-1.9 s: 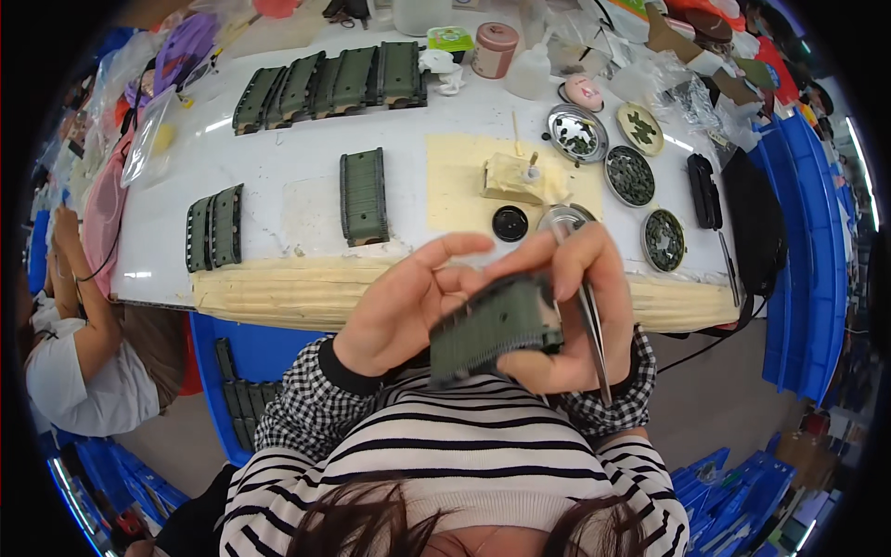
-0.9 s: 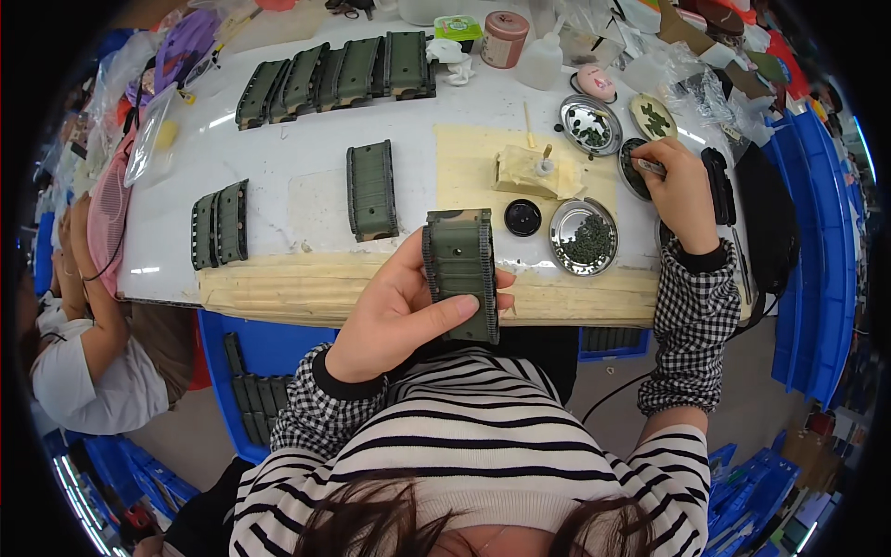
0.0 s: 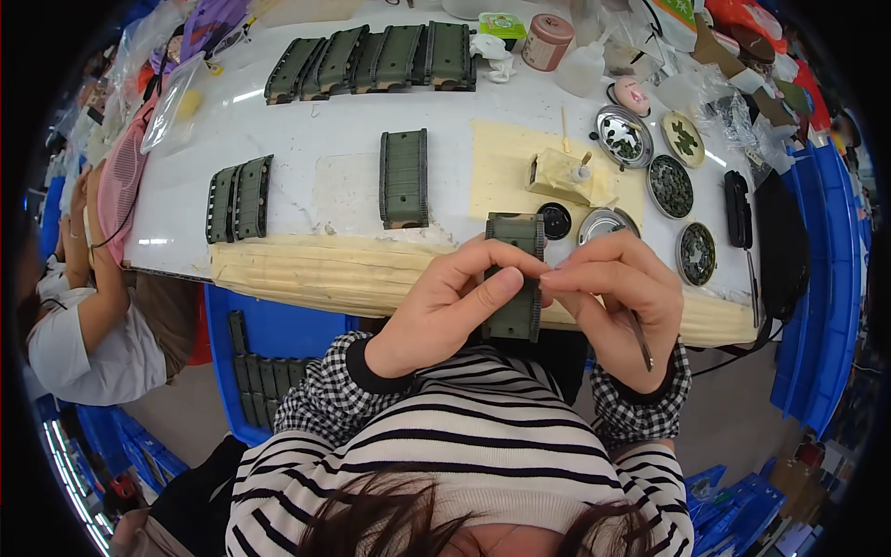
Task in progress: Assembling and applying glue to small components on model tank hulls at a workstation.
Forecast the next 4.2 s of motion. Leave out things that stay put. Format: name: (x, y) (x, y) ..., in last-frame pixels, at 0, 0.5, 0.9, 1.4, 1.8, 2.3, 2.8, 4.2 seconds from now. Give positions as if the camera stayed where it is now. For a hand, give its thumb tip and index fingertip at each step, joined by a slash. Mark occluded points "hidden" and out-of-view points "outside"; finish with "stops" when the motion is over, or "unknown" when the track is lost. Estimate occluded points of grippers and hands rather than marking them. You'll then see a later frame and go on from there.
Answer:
green camouflage model tank hull: (512, 277) (501, 280) (493, 269) (507, 272) (510, 277) (513, 279) (516, 284) (503, 273)
metal tweezers: (635, 329) (616, 305) (589, 348) (590, 309) (572, 325) (612, 316) (582, 348) (601, 341)
left hand: (517, 279)/(540, 277) (507, 273)/(526, 276) (505, 280)/(523, 236) (509, 295)/(486, 188) (514, 298)/(495, 193) (517, 299)/(501, 193) (519, 306)/(501, 203) (507, 269)/(521, 264)
right hand: (558, 289)/(549, 272) (530, 292)/(523, 269) (550, 275)/(554, 257) (557, 247)/(560, 224) (567, 266)/(559, 222) (567, 257)/(560, 234) (567, 279)/(561, 243) (555, 277)/(554, 255)

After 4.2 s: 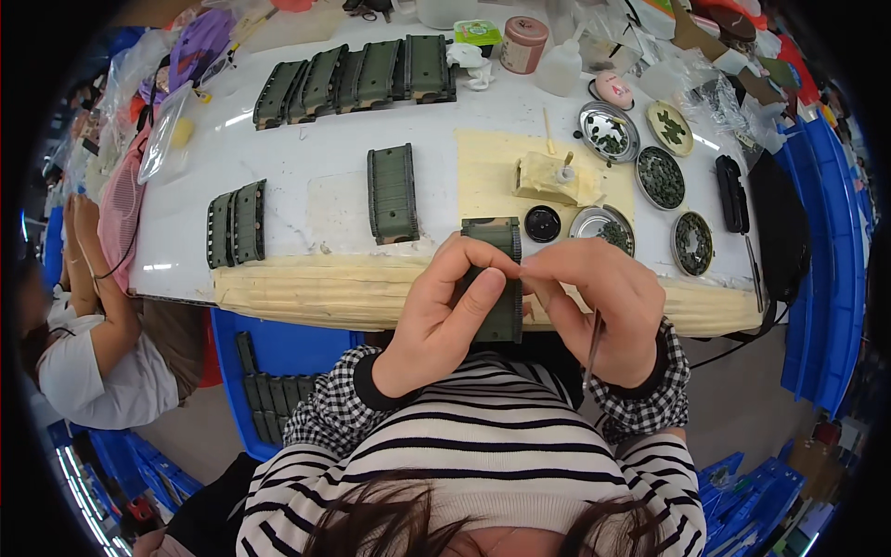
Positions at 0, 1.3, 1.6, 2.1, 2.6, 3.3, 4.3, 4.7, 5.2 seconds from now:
green camouflage model tank hull: (493, 280) (502, 292) (501, 287) (489, 285) (494, 281) (483, 273) (494, 298) (492, 296) (472, 271)
metal tweezers: (593, 341) (563, 372) (569, 359) (550, 338) (539, 359) (645, 241) (639, 263) (662, 248) (667, 275)
left hand: (496, 276)/(511, 270) (511, 283)/(523, 290) (501, 280)/(512, 285) (495, 300)/(489, 214) (489, 303)/(489, 219) (482, 261)/(490, 215) (476, 255)/(524, 240) (473, 252)/(519, 232) (498, 296)/(467, 197)
right hand: (544, 281)/(539, 259) (539, 311)/(529, 277) (530, 290)/(532, 272) (527, 265)/(526, 240) (521, 288)/(510, 253) (610, 188)/(610, 167) (588, 221)/(578, 206) (607, 196)/(604, 186) (616, 207)/(611, 194)

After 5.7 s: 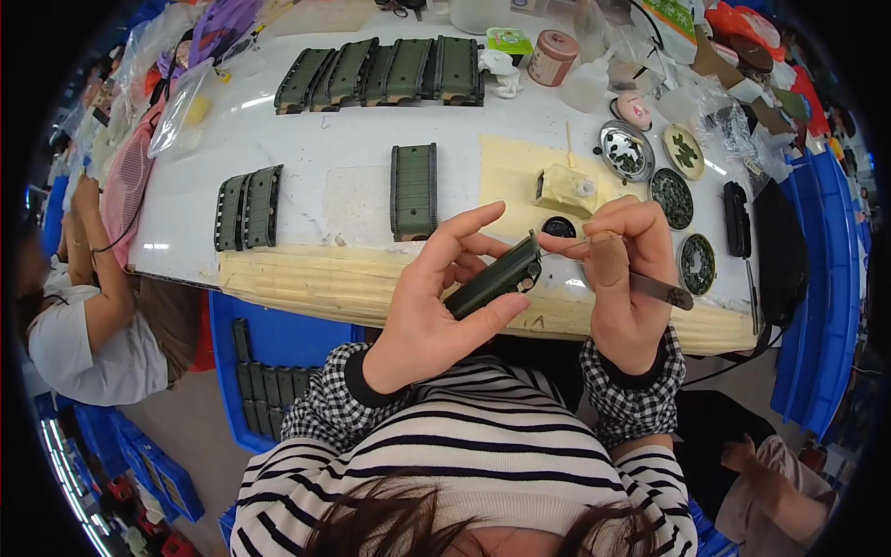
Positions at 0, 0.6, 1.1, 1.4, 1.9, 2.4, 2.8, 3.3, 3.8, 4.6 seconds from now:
green camouflage model tank hull: (494, 278) (511, 269) (512, 271) (449, 272) (291, 199) stops
green camouflage model tank hull: (414, 192) (414, 192) (414, 192) (414, 192) (414, 192) (411, 168) (403, 232) (467, 266) (521, 297) (518, 303)
metal tweezers: (640, 283) (619, 219) (613, 315) (652, 321) (645, 313) (686, 315) (679, 274) (660, 265) (638, 298) (591, 368)
left hand: (519, 304)/(497, 207) (480, 276)/(509, 239) (475, 271)/(511, 239) (432, 257)/(456, 212) (310, 198)/(268, 178) (427, 188)/(368, 112) (374, 232)/(432, 182) (467, 247)/(463, 204) (527, 260)/(535, 293) (516, 258)/(525, 287)
right hand: (595, 239)/(590, 225) (610, 192)/(610, 172) (564, 272)/(571, 235) (609, 266)/(613, 240) (606, 261)/(606, 244) (745, 332)/(661, 270) (641, 258)/(639, 246) (631, 248)/(631, 248) (577, 298)/(575, 278) (539, 350)/(542, 318)

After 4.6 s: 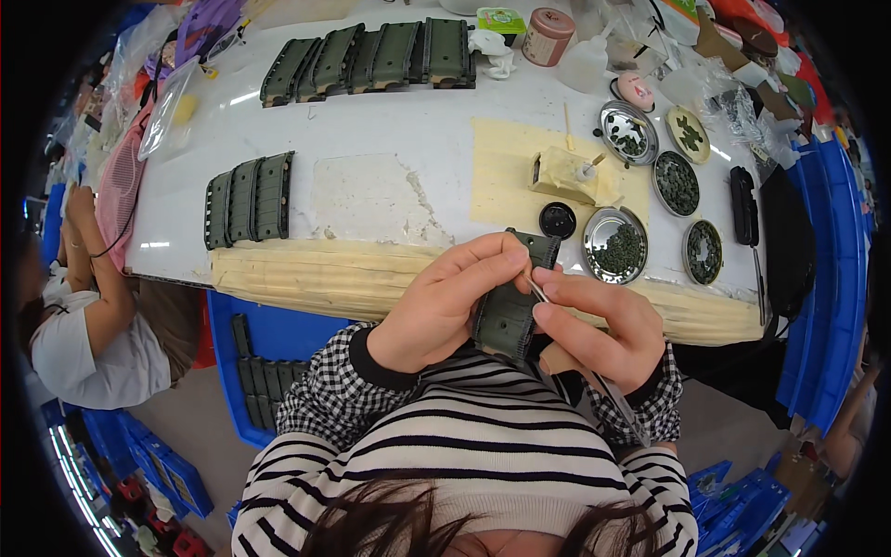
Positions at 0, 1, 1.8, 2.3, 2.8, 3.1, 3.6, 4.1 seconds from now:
green camouflage model tank hull: (514, 295) (510, 310) (444, 242) (452, 238) (462, 245) stops
metal tweezers: (592, 365) (584, 370) (624, 245) (623, 311) (615, 297) (614, 293) (606, 310) (612, 328)
left hand: (511, 248)/(521, 278) (516, 265)/(513, 294) (439, 232)/(444, 191) (451, 230)/(450, 195) (459, 234)/(468, 202) (459, 232)/(470, 203) (464, 236)/(469, 210) (460, 240)/(473, 199)
right hand: (537, 345)/(539, 312) (532, 353)/(536, 318) (583, 227)/(581, 221) (583, 291)/(564, 275) (567, 283)/(552, 265) (566, 281)/(552, 264) (548, 296)/(543, 273) (551, 320)/(549, 284)

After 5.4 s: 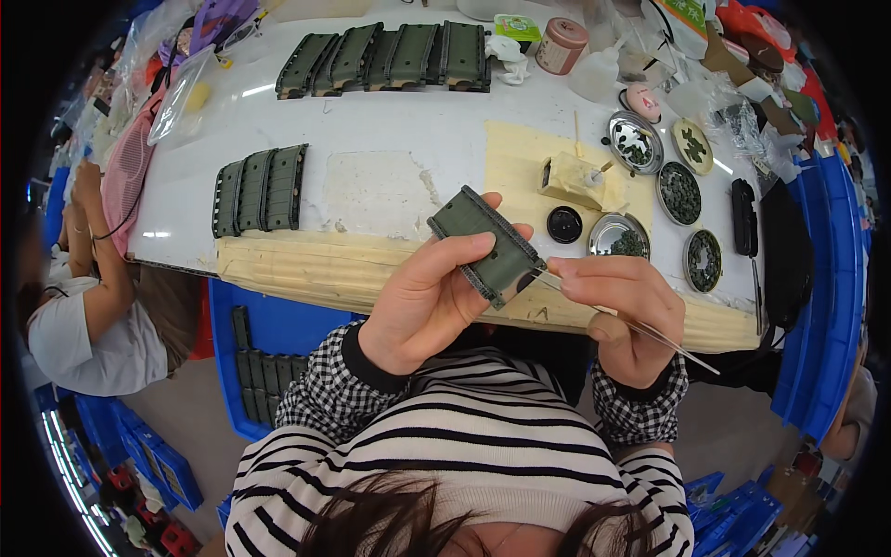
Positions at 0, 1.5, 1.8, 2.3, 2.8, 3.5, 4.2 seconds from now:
green camouflage model tank hull: (486, 246) (489, 235) (499, 243) (503, 252) (520, 258) (515, 260) (499, 244)
metal tweezers: (626, 319) (665, 266) (664, 262) (661, 258) (655, 305) (607, 326) (636, 272)
left hand: (475, 239)/(496, 201) (496, 248)/(480, 174) (492, 240)/(508, 213) (494, 237)/(509, 254) (519, 247)/(537, 258) (513, 247)/(523, 262) (520, 265)/(525, 266)
right hand: (574, 323)/(571, 283) (639, 245)/(635, 241) (639, 242)/(636, 238) (634, 239)/(630, 235) (604, 286)/(605, 259) (574, 295)/(558, 266) (609, 260)/(568, 257)

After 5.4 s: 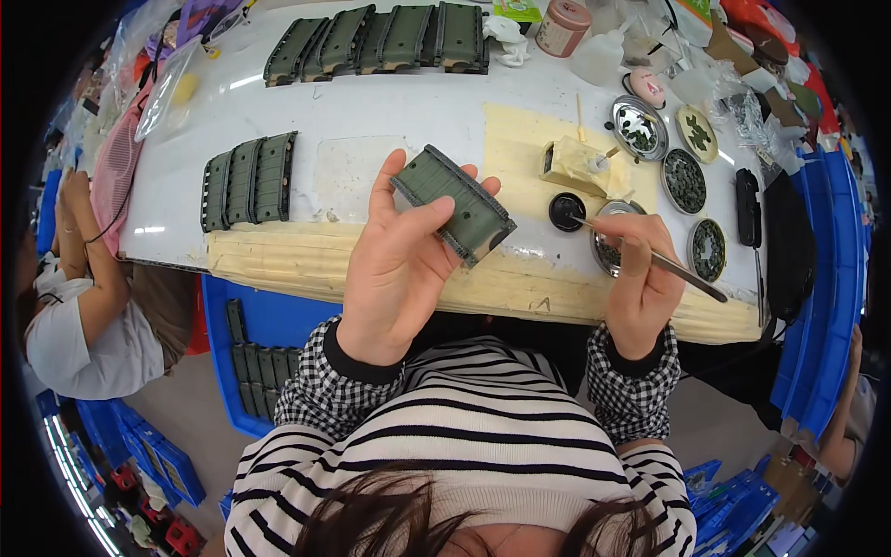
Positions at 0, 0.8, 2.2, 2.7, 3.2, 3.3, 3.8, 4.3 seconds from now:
green camouflage model tank hull: (452, 205) (470, 204) (480, 203) (478, 201) stops
metal tweezers: (651, 258) (625, 289) (610, 337) (605, 344) (596, 341) stops
left hand: (445, 205)/(416, 147) (458, 194)/(433, 148) (446, 192)/(443, 146) (453, 203)/(428, 141) (443, 204)/(431, 143) (446, 201)/(428, 144) (443, 205)/(434, 143) (450, 207)/(413, 148)
right hand: (616, 228)/(599, 224) (566, 273)/(547, 255) (557, 350)/(556, 281) (534, 347)/(548, 282) (529, 336)/(538, 284) (526, 344)/(537, 282) (533, 330)/(538, 286) (542, 325)/(538, 284)

